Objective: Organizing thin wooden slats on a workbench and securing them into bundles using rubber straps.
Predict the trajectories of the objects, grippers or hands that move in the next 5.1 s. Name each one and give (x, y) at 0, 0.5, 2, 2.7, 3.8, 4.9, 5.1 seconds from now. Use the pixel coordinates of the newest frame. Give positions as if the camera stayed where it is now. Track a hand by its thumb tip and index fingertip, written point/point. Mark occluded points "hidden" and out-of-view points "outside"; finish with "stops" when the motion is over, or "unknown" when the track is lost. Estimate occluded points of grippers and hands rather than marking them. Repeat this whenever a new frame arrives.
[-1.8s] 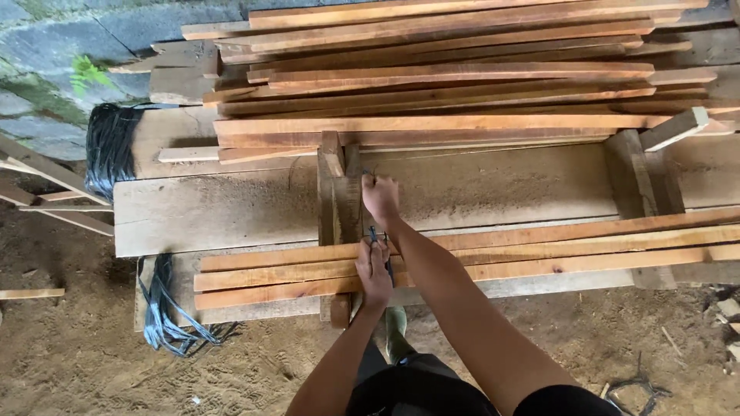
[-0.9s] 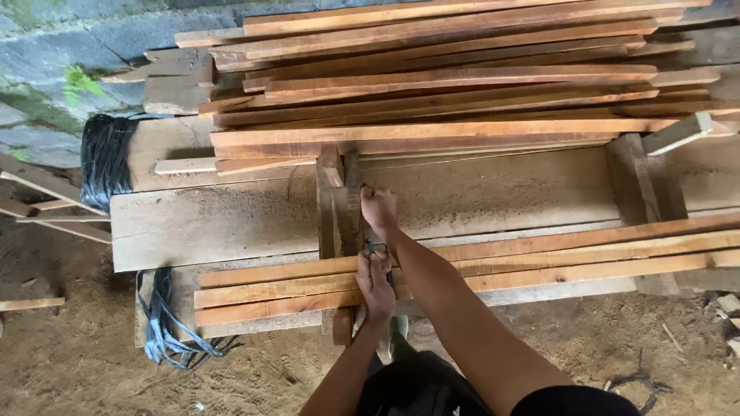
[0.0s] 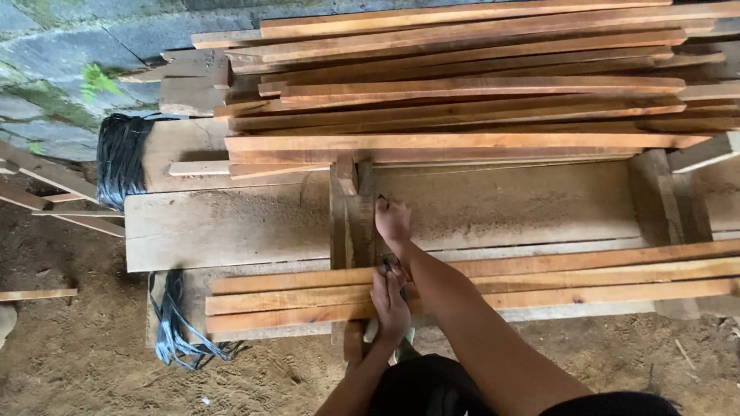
bundle of wooden slats: (495, 284) (495, 287) (512, 289) stops
black rubber strap: (387, 263) (389, 260) (403, 273) (400, 266) (399, 256) (401, 278) (399, 276)
left hand: (388, 271)/(401, 277) (389, 270)/(400, 277) (389, 233)/(396, 238) (399, 246)/(399, 246) (405, 259)/(403, 252) (396, 269)/(394, 266) (393, 266)/(387, 261)
right hand: (383, 201)/(388, 217) (388, 192)/(385, 211) (415, 288)/(404, 275) (433, 275)/(421, 280) (399, 248)/(405, 239) (402, 271)/(402, 260) (401, 270)/(402, 260)

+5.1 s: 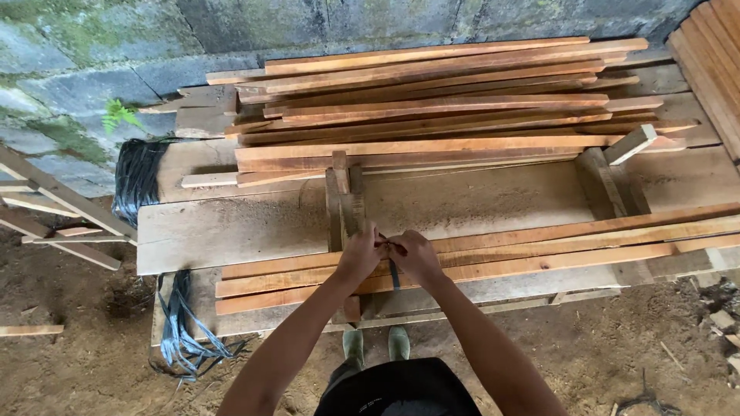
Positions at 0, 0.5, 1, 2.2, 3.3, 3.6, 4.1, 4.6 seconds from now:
black rubber strap: (390, 252) (390, 251) (394, 261) (394, 251) (386, 235) (384, 233) (389, 238) (389, 265)
left hand: (383, 244)/(378, 236) (376, 240)/(368, 237) (394, 263)/(385, 254) (399, 259)/(383, 252) (392, 259)/(387, 258) (389, 257)/(387, 259) (391, 255)/(387, 256) (383, 252)/(379, 246)
right hand: (391, 248)/(391, 241) (384, 245)/(406, 252) (387, 250)/(409, 252) (391, 235)/(394, 235) (380, 204)/(380, 215) (373, 212)/(378, 217) (388, 200)/(384, 208) (384, 233)/(393, 241)

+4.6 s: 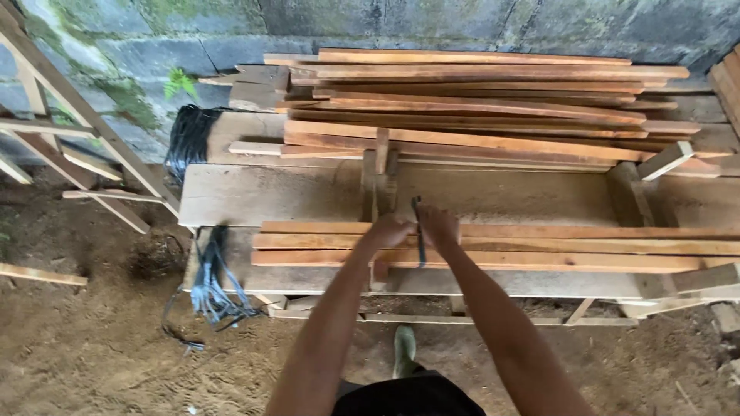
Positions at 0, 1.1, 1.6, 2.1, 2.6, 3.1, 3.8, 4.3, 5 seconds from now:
bundle of wooden slats: (509, 246) (476, 234) (478, 239) (508, 248) stops
black rubber strap: hidden hidden hidden (295, 213) (411, 247) (445, 258) (464, 211) (448, 168) (512, 163)
left hand: (412, 226)/(407, 224) (256, 236)/(256, 236) (250, 236)/(254, 224) (308, 243)/(314, 240) (384, 261)/(387, 262) (407, 228)/(416, 227) (427, 192)/(433, 191) (462, 175)/(462, 175) (486, 150)/(487, 147)
right hand: (415, 209)/(422, 221) (321, 224)/(344, 204) (314, 226)/(339, 207) (320, 215)/(321, 215) (410, 253)/(410, 277) (474, 273)/(487, 296) (521, 236)/(520, 210) (463, 177)/(461, 166) (549, 188)/(544, 184)

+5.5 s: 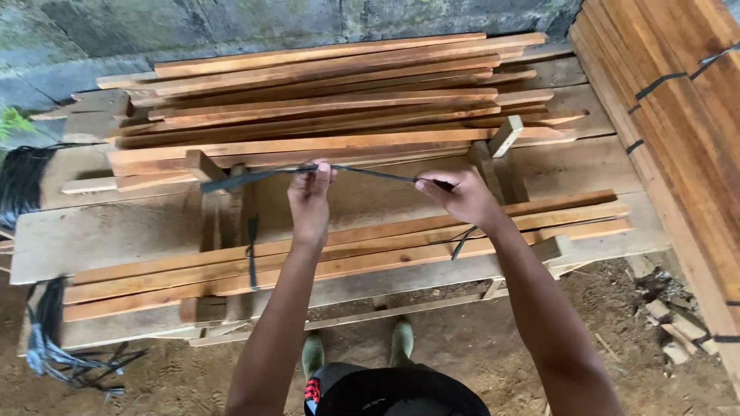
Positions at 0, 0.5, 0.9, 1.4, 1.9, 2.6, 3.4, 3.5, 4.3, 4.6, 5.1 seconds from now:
black rubber strap: (364, 172) (378, 179) (410, 193) (439, 195) (440, 194) (439, 197) (441, 194) (439, 194) (468, 196) (484, 208) (466, 217)
left hand: (325, 165)/(327, 160) (379, 178)/(380, 174) (411, 192)/(408, 192) (421, 272)/(409, 218) (416, 264)/(408, 216) (427, 257)/(435, 238) (455, 254)/(450, 256) (453, 254)/(451, 251) (452, 273)/(445, 253) (462, 267)/(456, 250) (452, 273)/(447, 262)
right hand: (421, 188)/(421, 194) (458, 201)/(454, 166) (434, 202)/(427, 199) (448, 198)/(448, 196) (451, 198)/(458, 210) (454, 196)/(451, 190) (451, 203)/(454, 206) (450, 204)/(450, 205) (449, 200)/(451, 204) (452, 205)/(455, 199) (468, 236)/(471, 218)

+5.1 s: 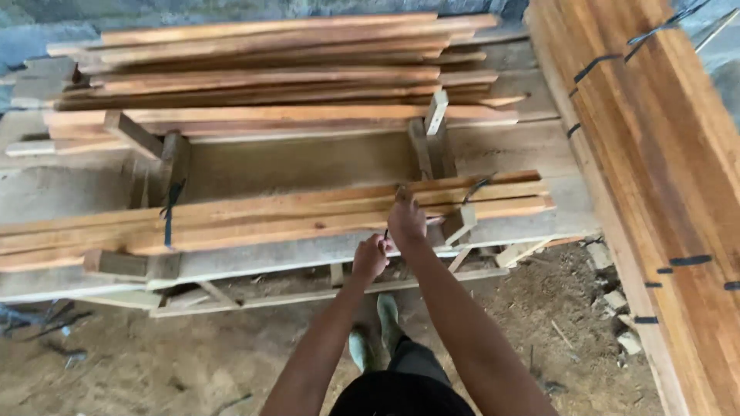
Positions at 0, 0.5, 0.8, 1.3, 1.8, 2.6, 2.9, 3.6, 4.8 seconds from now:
black rubber strap: (401, 196) (399, 203) (406, 236) (415, 219) (396, 182) (393, 174) (395, 177) (400, 177) (395, 181)
left hand: (389, 252)/(386, 241) (396, 265)/(398, 265) (395, 260)/(398, 259) (394, 224)/(401, 223) (395, 178)/(400, 173) (393, 165)/(386, 164) (401, 164)/(399, 162) (408, 166)/(404, 168) (394, 160)/(397, 177)
right hand: (399, 213)/(403, 196) (407, 226)/(403, 209) (403, 213)/(398, 209) (410, 214)/(398, 199) (408, 159)/(405, 161) (403, 155)/(403, 155) (403, 161)/(406, 157) (407, 152)/(411, 162) (407, 157)/(402, 149)

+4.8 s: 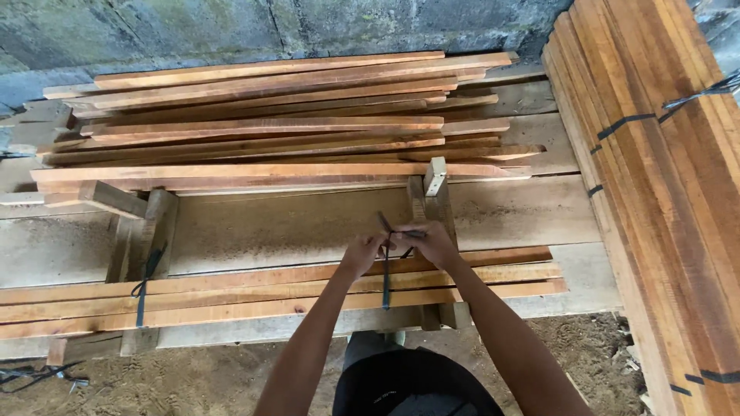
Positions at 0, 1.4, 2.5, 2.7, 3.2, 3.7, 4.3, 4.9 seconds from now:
black rubber strap: (387, 257) (393, 253) (390, 255) (390, 252) (390, 255) (395, 264) (392, 271) (389, 253)
left hand: (388, 233)/(391, 248) (395, 235)/(377, 235) (390, 232)/(384, 239) (391, 230)/(385, 240) (386, 237)/(386, 248) (386, 270)/(389, 274) (383, 275)/(387, 271) (381, 248)/(388, 266)
right hand: (401, 235)/(397, 225) (400, 222)/(402, 223) (391, 229)/(393, 233) (393, 237)/(395, 235) (395, 230)/(403, 244) (396, 242)/(400, 249) (393, 222)/(393, 232) (397, 217)/(392, 227)

